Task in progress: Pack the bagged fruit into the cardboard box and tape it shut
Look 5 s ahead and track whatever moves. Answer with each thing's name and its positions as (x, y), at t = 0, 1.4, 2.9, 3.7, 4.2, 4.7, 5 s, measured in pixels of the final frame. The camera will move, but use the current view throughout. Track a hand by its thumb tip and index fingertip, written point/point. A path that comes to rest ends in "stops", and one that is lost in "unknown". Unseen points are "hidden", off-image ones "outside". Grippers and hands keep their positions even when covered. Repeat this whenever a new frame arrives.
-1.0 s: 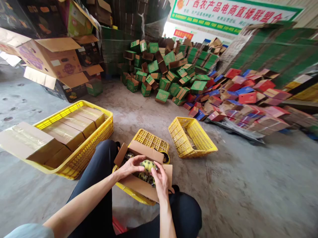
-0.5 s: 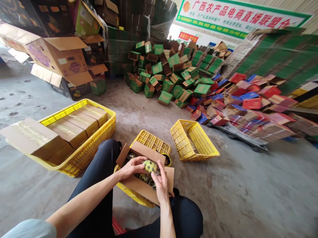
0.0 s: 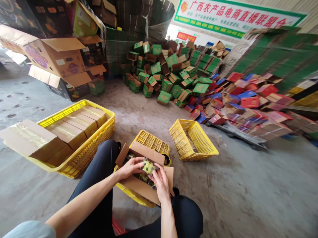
yellow-green fruit in black-dotted bag: (149, 167) (147, 165) (142, 165) (145, 167) (145, 169) (146, 169) (139, 159)
left hand: (144, 165)/(147, 158) (144, 165)/(144, 159) (140, 161)/(146, 157) (142, 162)/(144, 157) (143, 165)/(145, 157) (143, 164)/(144, 156) (141, 161)/(139, 146)

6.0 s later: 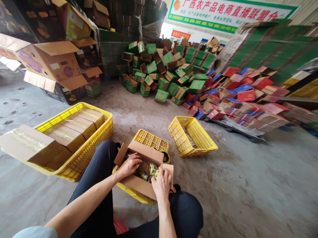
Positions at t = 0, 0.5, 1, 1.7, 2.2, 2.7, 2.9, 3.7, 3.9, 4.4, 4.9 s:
yellow-green fruit in black-dotted bag: (157, 175) (153, 169) (147, 163) (148, 165) (151, 162) (145, 164) (147, 164) (149, 163) (147, 162) (139, 158) (137, 162)
left hand: (140, 167)/(143, 163) (145, 168)/(150, 164) (144, 168)/(143, 157) (141, 161)/(139, 160) (141, 159)/(142, 155) (138, 154)/(143, 158) (141, 160)/(142, 158) (142, 163)/(143, 156) (142, 160)/(143, 159) (141, 163)/(141, 150) (135, 168)/(139, 157)
right hand: (153, 173)/(157, 167) (152, 170)/(157, 158) unknown

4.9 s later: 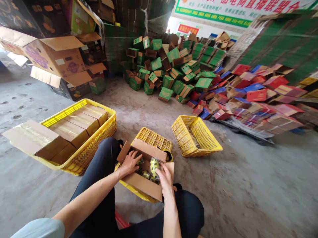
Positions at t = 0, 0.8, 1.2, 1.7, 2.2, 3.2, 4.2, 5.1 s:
yellow-green fruit in black-dotted bag: (155, 167) (147, 162) (149, 163) (147, 163) (149, 167) (148, 163) (145, 163) (132, 162)
left hand: (137, 167)/(142, 155) (145, 162)/(144, 154) (145, 164)/(147, 154) (144, 161)/(144, 159) (145, 162)/(148, 156) (146, 166)/(148, 157) (146, 167)/(144, 157) (144, 177)/(146, 169)
right hand: (156, 168)/(158, 162) (156, 165)/(153, 162) (157, 166)/(157, 165) (152, 167)/(155, 158) (156, 164)/(155, 163) (158, 164)/(154, 162) (138, 174)/(141, 167) (155, 178)/(158, 173)

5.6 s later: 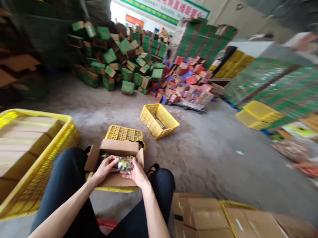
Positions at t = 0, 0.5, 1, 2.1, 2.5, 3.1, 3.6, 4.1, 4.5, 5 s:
yellow-green fruit in black-dotted bag: (124, 163) (123, 160) (125, 160) (123, 156) (127, 160) (125, 160) (127, 159) (125, 157) (124, 157) (124, 160)
left hand: (119, 159)/(118, 161) (117, 153)/(116, 158) (117, 153)/(120, 149) (118, 156)/(120, 152) (120, 161)/(123, 154) (119, 155)/(117, 159) (118, 159)/(119, 148) (119, 158)/(121, 153) (117, 155)/(120, 151) (117, 153)/(115, 161)
right hand: (132, 158)/(126, 160) (130, 156)/(127, 154) (133, 154)/(131, 156) (130, 156)/(129, 154) (133, 155)/(133, 159) (135, 152)/(133, 156) (136, 152)/(134, 155) (134, 154)/(132, 153) (131, 155)/(130, 156) (131, 154)/(131, 156)

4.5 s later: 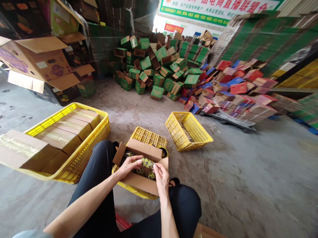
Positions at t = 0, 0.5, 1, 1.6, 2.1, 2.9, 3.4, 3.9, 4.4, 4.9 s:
yellow-green fruit in black-dotted bag: (147, 163) (147, 167) (147, 165) (149, 166) (146, 165) (147, 163) (148, 166) (145, 162) (142, 158) (140, 166)
left hand: (142, 160)/(143, 156) (141, 157)/(138, 165) (142, 164)/(144, 157) (143, 165)/(147, 159) (145, 174)/(150, 165) (142, 164)/(145, 158) (142, 162)/(145, 158) (142, 166)/(141, 148) (140, 160)/(140, 150) (140, 168)/(143, 164)

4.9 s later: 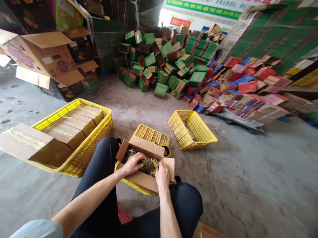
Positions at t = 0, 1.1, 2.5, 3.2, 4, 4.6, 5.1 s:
yellow-green fruit in black-dotted bag: (154, 170) (148, 162) (149, 162) (153, 160) (150, 162) (149, 161) (149, 164)
left hand: (143, 165)/(146, 161) (144, 159)/(147, 156) (143, 154)/(145, 154) (145, 158)/(142, 160) (143, 154)/(145, 153) (144, 162)/(145, 154) (144, 157)/(145, 156)

